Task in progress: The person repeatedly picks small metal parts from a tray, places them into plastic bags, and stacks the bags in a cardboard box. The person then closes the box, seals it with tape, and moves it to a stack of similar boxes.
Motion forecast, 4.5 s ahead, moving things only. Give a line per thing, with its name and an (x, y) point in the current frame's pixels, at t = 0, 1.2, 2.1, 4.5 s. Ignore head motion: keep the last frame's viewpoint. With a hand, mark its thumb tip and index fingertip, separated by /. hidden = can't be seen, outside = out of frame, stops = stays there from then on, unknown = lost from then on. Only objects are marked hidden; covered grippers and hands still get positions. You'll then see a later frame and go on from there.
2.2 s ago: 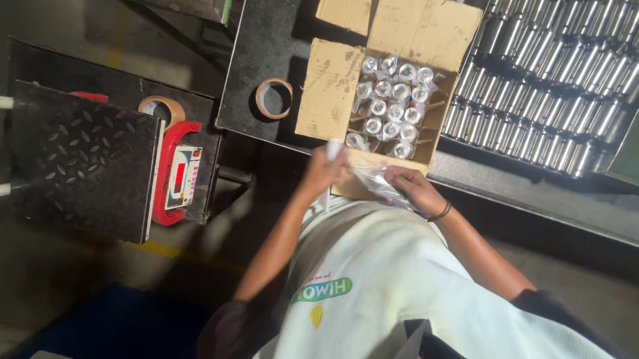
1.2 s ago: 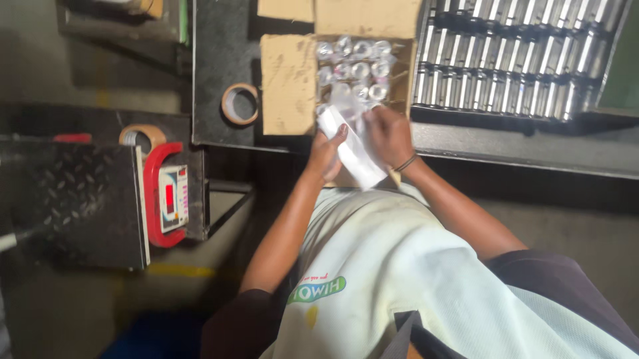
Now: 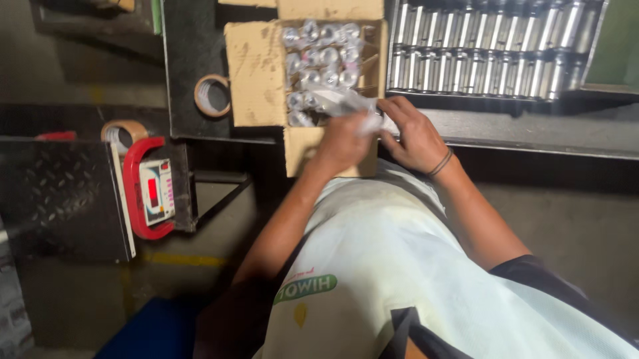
thin stack of plastic bags: (367, 125) (317, 131) (363, 108) (352, 114)
clear plastic bag: hidden (349, 115) (389, 97) (380, 105)
left hand: (366, 119)/(362, 113) (321, 110)/(325, 102) (379, 104)/(371, 106) (370, 108)/(362, 109)
right hand: (390, 127)/(390, 115) (348, 102)/(350, 107) unknown

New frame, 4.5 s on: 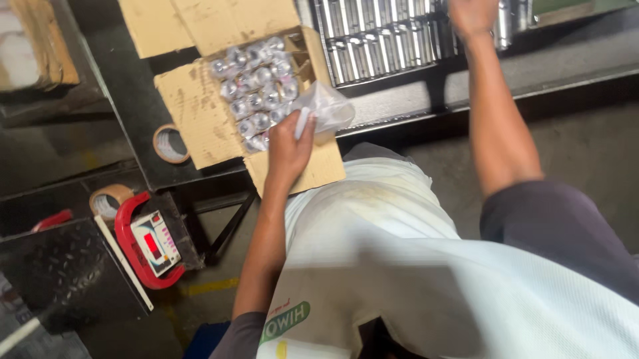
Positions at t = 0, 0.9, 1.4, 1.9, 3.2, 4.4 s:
thin stack of plastic bags: (302, 125) (268, 171) (275, 170) (293, 136) (320, 114) hidden
clear plastic bag: (326, 108) (279, 134) (294, 130) hidden hidden (295, 127)
clear plastic bag: hidden hidden hidden (337, 117) (338, 102) (317, 120)
shiny metal pin: hidden hidden hidden hidden (401, 100) (317, 120)
left hand: (316, 115)/(310, 116) (261, 144)/(263, 141) (271, 153)/(277, 140) (300, 123)/(304, 108) (333, 108)/(329, 104) (267, 145)/(267, 141)
right hand: outside/(456, 3) (297, 148)/(291, 129) (300, 134)/(310, 113) (340, 102)/(342, 110) (422, 88)/(410, 103) (344, 97)/(331, 86)

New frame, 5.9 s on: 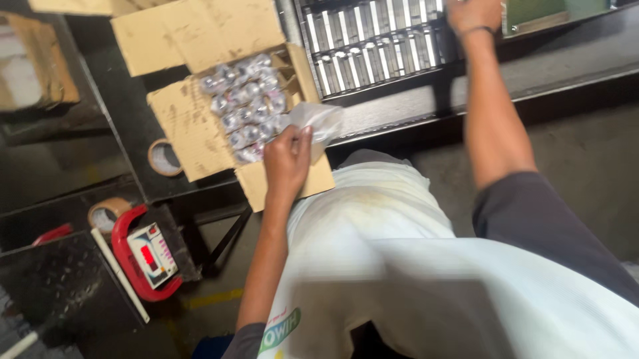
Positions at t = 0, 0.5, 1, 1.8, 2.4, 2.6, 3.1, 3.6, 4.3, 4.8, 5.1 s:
stack of pink-tinted plastic bags: hidden hidden hidden hidden outside outside outside outside (127, 111) (270, 180) (278, 175)
clear plastic bag: (318, 125) (314, 149) (313, 119) hidden hidden hidden hidden hidden hidden (308, 135) (308, 135)
shiny metal pin: hidden (327, 133) (312, 116) hidden hidden hidden hidden hidden hidden (308, 135) (308, 135)
left hand: (308, 128)/(303, 141) (307, 138)/(315, 146) (280, 159)/(290, 168) (118, 158)/(131, 165) outside outside (1, 20)/(3, 45) outside/(2, 30) (133, 115)/(139, 110) (262, 157)/(272, 146) (285, 157)/(288, 138)
right hand: outside/(457, 8) (331, 140)/(324, 130) (322, 122)/(311, 103) (333, 53)/(328, 39) (299, 109)/(306, 83) (296, 110)/(305, 88) (280, 107)/(303, 89) (280, 104)/(307, 86) (183, 129)/(175, 102) (284, 190)/(289, 185) (258, 144)/(251, 123)

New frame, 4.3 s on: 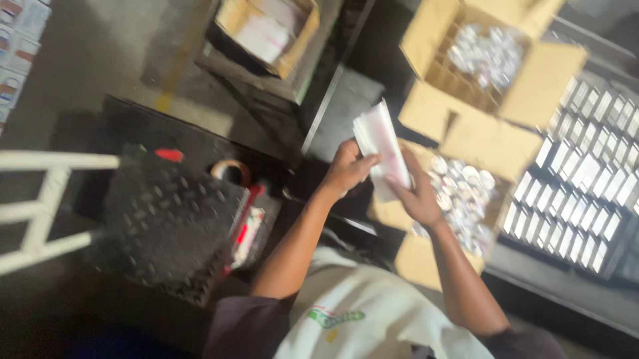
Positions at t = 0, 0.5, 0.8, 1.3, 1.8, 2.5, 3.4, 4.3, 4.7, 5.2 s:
stack of pink-tinted plastic bags: (382, 150) (410, 261) (434, 267) (409, 234) (480, 255) (476, 252) (404, 248) (474, 239) (413, 252) (461, 270)
clear plastic bag: hidden hidden hidden (481, 248) (483, 246) (502, 256) (464, 221) (477, 236) (484, 245) (484, 245)
shiny metal pin: hidden hidden hidden hidden hidden hidden (469, 219) (483, 237) (490, 247) (490, 247)
clear plastic bag: hidden hidden hidden hidden hidden hidden hidden hidden (407, 281) (491, 273)
left hand: (380, 154)/(381, 151) (417, 240)/(421, 234) (427, 251)/(436, 237) (421, 217)/(426, 223) (476, 259)/(471, 250) (483, 248)/(463, 248) (416, 225)/(412, 229) (470, 240)/(458, 237) (420, 236)/(414, 239) (471, 261)/(464, 246)
right hand: (395, 185)/(400, 162) (408, 273)/(407, 270) (449, 240)/(451, 221) (496, 247)/(491, 247) (483, 275)/(488, 253) (543, 179)/(540, 188) (461, 221)/(459, 204) (483, 255)/(479, 249) (435, 279)/(431, 272) (509, 259)/(508, 255)

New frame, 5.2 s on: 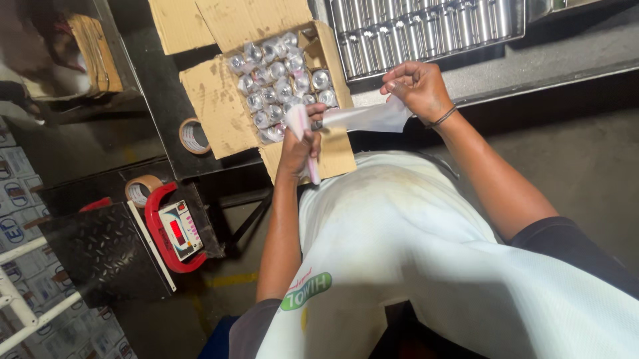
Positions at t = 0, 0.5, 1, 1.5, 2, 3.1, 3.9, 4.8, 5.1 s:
stack of pink-tinted plastic bags: (304, 142) (335, 107) (329, 97) (325, 113) (316, 107) (292, 155) (321, 109) (332, 121) (295, 129)
clear plastic bag: (367, 118) (372, 103) (355, 99) (349, 108) (344, 102) (323, 52) hidden (315, 55) (315, 55)
shiny metal pin: hidden hidden hidden outside (429, 43) (322, 51) (314, 55) stops
clear plastic bag: hidden hidden hidden hidden hidden hidden (352, 98) (309, 84) (331, 110)
shiny metal pin: hidden hidden hidden hidden hidden hidden hidden (355, 94) (337, 113)
left hand: (312, 126)/(320, 111) (360, 105)/(348, 100) (342, 95)/(337, 89) (336, 105)/(329, 102) (328, 101)/(322, 97) (296, 140)/(297, 127) (334, 108)/(330, 111) (341, 119)/(342, 108) (294, 103)/(301, 104)
right hand: (389, 87)/(387, 84) (378, 101)/(377, 83) outside outside (456, 46)/(456, 36) (327, 55)/(322, 38) (385, 104)/(389, 66) (364, 98)/(359, 92) (341, 99)/(337, 99)

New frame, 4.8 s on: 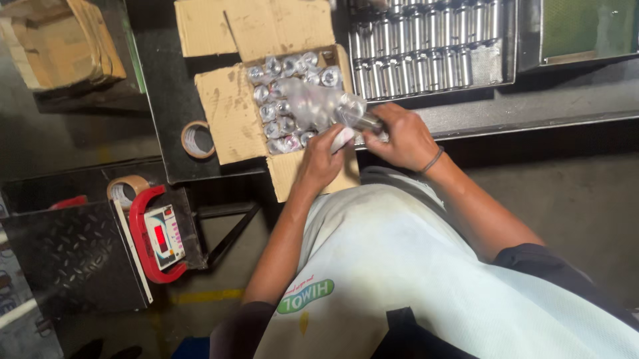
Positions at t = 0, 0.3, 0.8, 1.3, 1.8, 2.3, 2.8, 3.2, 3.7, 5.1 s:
cardboard box with dividers: (300, 102) (300, 102) (300, 102) (300, 102) (304, 105) (278, 147) (292, 149) (275, 144) stops
brown tape roll: (199, 140) (199, 140) (199, 140) (199, 140) (199, 140) (199, 140) (199, 140) (199, 140) (199, 141) (275, 150)
stack of pink-tinted plastic bags: (340, 141) (300, 145) (266, 190) (273, 177) (274, 150) (214, 145) (274, 152) (259, 152) (287, 167) (253, 189)
clear plastic bag: (319, 104) (334, 131) (350, 38) (347, 50) (349, 65) hidden hidden hidden hidden hidden
shiny metal pin: (361, 118) (339, 134) (352, 30) (347, 50) (349, 65) hidden hidden hidden hidden hidden
left hand: (350, 140)/(352, 129) (303, 120)/(309, 122) (271, 164)/(275, 172) (283, 180)/(276, 175) (283, 152)/(284, 163) (252, 154)/(191, 134) (274, 158)/(272, 129) (266, 147)/(257, 131) (290, 176)/(283, 153) (303, 181)/(288, 154)
right hand: (373, 123)/(368, 116) (347, 122)/(342, 121) (342, 51)/(353, 37) (340, 65)/(351, 43) (370, 149)/(373, 155) (309, 125)/(316, 110) (313, 164)/(309, 141) (300, 196)/(298, 134) (194, 170)/(191, 163) (273, 144)/(270, 129)

